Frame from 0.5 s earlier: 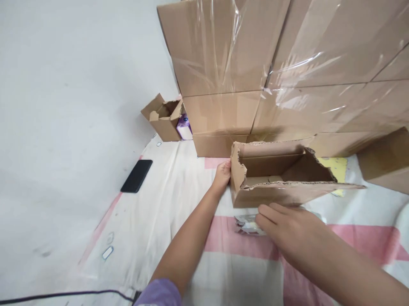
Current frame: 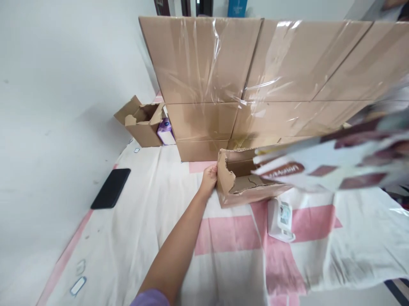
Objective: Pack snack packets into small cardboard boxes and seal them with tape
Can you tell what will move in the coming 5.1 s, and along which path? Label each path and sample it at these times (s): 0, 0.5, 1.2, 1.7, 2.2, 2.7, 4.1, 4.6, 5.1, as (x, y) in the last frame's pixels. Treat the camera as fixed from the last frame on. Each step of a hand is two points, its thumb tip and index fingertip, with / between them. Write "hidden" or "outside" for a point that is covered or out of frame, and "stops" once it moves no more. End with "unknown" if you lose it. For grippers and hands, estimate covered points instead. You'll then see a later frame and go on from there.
small cardboard box with torn flaps: (248, 180) (245, 183) (248, 184) (258, 187) (267, 198) (239, 192) (254, 229) (246, 223) (245, 203)
white and brown snack packet: (243, 203) (239, 188) (258, 179) (266, 188) (266, 188) (266, 188) hidden hidden hidden

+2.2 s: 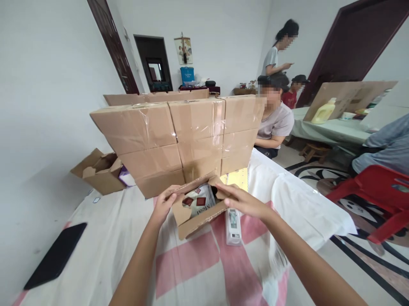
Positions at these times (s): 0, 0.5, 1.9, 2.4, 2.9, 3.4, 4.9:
small cardboard box with torn flaps: (199, 207) (181, 209) (192, 235) (190, 234) (190, 217) (186, 211) (186, 211)
left hand: (174, 196)/(179, 191) (158, 184)/(167, 191) (198, 233)/(194, 209) (197, 238)/(199, 212) (204, 221)/(194, 206) (209, 233)/(212, 234) unknown
right hand: (221, 204)/(215, 184) (206, 222)/(202, 206) (214, 214)/(213, 201) (220, 234)/(218, 220) (290, 195)/(281, 208) (236, 207)/(232, 208) (231, 204)/(223, 214)

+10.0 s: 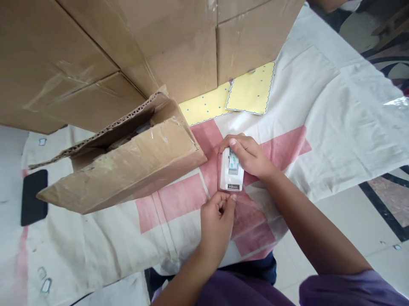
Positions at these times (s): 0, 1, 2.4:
strip of clear tape: (233, 193) (157, 271) (113, 145)
left hand: (234, 194)/(233, 208) (136, 289)/(174, 239) (133, 192)/(131, 163)
right hand: (229, 139)/(221, 157) (168, 296)/(178, 305) (139, 148)/(140, 130)

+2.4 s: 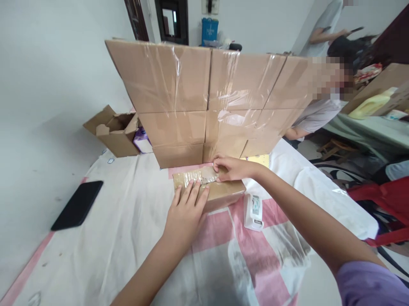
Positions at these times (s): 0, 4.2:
small cardboard box with torn flaps: (208, 187) (221, 187)
left hand: (201, 208)/(208, 189) (151, 171)/(157, 159)
right hand: (218, 182)/(219, 173) (262, 191)/(262, 191)

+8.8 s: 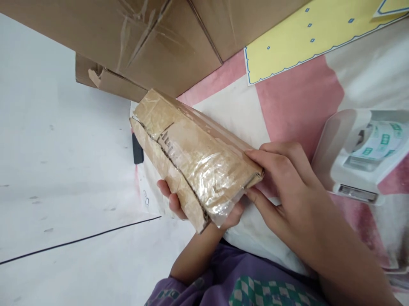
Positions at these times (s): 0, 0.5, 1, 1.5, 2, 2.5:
strip of clear tape: (208, 180) (195, 169) hidden hidden hidden hidden
left hand: (240, 194)/(187, 180) (231, 190)/(178, 192) unknown

